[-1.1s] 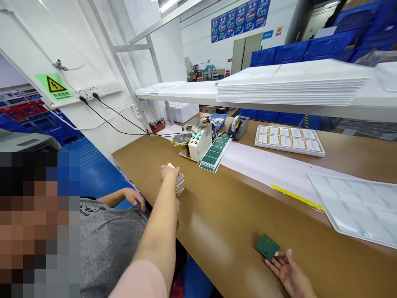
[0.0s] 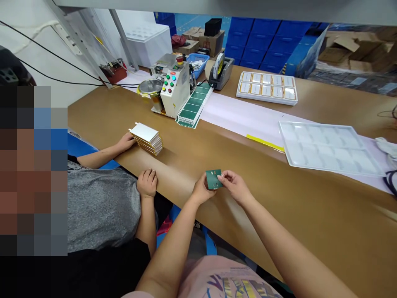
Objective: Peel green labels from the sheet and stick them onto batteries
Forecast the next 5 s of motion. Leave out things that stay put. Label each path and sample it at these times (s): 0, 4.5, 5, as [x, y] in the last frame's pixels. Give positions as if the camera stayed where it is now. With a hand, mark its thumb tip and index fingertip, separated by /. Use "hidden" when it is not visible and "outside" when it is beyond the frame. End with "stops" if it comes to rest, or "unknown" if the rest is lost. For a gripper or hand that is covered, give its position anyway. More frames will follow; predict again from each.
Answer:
green label: [214, 179] [200, 148] [200, 148]
white pouch battery pack: [207, 181] [199, 159] [199, 159]
right hand: [218, 176]/[222, 180] [296, 286]/[292, 286] unknown

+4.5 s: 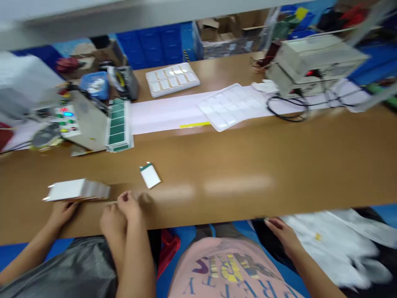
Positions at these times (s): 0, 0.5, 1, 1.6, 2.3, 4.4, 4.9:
green label: hidden hidden [207, 185] [191, 184] [191, 184] [156, 153] [156, 153]
white pouch battery pack: [66, 190] [77, 194] [145, 183] [187, 190] [186, 188] [156, 162] [156, 162]

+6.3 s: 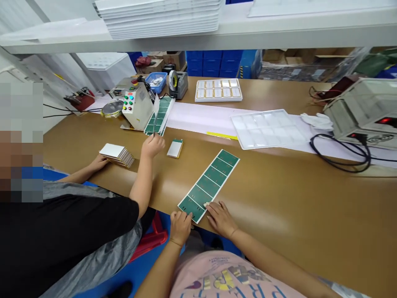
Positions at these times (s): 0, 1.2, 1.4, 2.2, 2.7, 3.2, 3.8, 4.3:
long sheet of green labels: [210, 185] [197, 191] [197, 192] [197, 193] [195, 194] [206, 206] [202, 190] [200, 182]
green label: hidden hidden hidden hidden hidden hidden [210, 222] [204, 210]
left hand: [191, 217]/[192, 214] [176, 236]/[181, 225] [176, 238]/[182, 227] [179, 244]/[183, 224] [178, 228]/[182, 224] [186, 235]/[195, 227] [207, 231]/[205, 219] [202, 200]/[200, 200]
right hand: [210, 216]/[205, 206] [199, 218]/[196, 206] [199, 218]/[195, 206] [199, 222]/[197, 209] [198, 221]/[196, 207] [208, 214]/[198, 208] [210, 219]/[217, 208] [212, 207]/[211, 199]

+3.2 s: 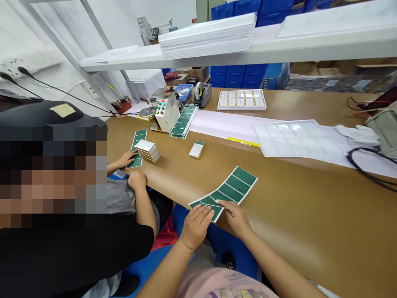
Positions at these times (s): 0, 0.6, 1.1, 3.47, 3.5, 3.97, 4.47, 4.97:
long sheet of green labels: [227, 194] [221, 183] [219, 176] [190, 156] stops
green label: hidden [227, 216] [222, 205] [202, 181] [198, 177] [191, 171] stops
white pouch battery pack: [145, 145] [145, 145] [145, 145] [161, 152] [167, 155] [191, 181] stops
left hand: [206, 218]/[214, 212] [224, 224]/[221, 214] [220, 195]/[218, 196] [176, 163]/[168, 157] [176, 163]/[168, 157] [199, 183]/[192, 176] stops
right hand: [226, 208]/[215, 201] [227, 213]/[234, 207] [229, 203]/[229, 197] [204, 172]/[209, 179] [202, 168]/[206, 175] [197, 167]/[200, 172] [194, 171]/[199, 175] [195, 173]/[199, 177]

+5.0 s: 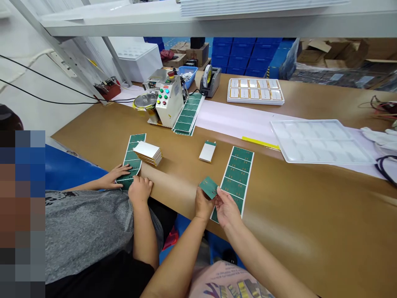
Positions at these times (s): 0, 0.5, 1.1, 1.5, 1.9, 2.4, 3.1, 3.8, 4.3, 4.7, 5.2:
green label: [209, 187] [210, 186] [210, 187] [210, 187] [212, 184] [222, 169] [218, 164] [237, 193] [301, 271] [305, 267] [304, 262]
white pouch battery pack: [205, 195] [205, 193] [206, 194] [205, 194] [208, 193] [210, 188] [211, 188] [207, 188] [230, 188] [249, 194] [239, 194]
left hand: [215, 195]/[206, 188] [208, 194]/[210, 187] [208, 189]/[211, 186] [214, 197]/[212, 187] [216, 198]/[209, 187] [217, 196]/[205, 188] [217, 195]/[206, 188] [214, 194]/[201, 182] [230, 191]/[214, 175] [248, 194]/[232, 176] [241, 202]/[228, 180]
right hand: [218, 189]/[219, 191] [218, 189]/[219, 191] [222, 189]/[220, 189] [220, 188]/[221, 187] [223, 185]/[222, 186] [218, 197]/[229, 180] [214, 193]/[225, 174] [249, 191]/[249, 193] [293, 255]/[305, 265] [296, 261]/[310, 253] [315, 265]/[309, 270]

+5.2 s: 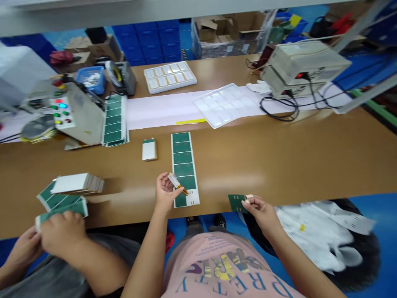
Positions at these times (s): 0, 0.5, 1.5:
green label: [238, 203] [162, 193] [165, 195]
white pouch battery pack: [177, 184] [159, 198] [163, 200]
left hand: [182, 189]/[168, 176] [172, 202]/[160, 189] [155, 195]/[161, 198]
right hand: [240, 201]/[243, 206] [161, 189]/[169, 190] [162, 188]/[171, 193]

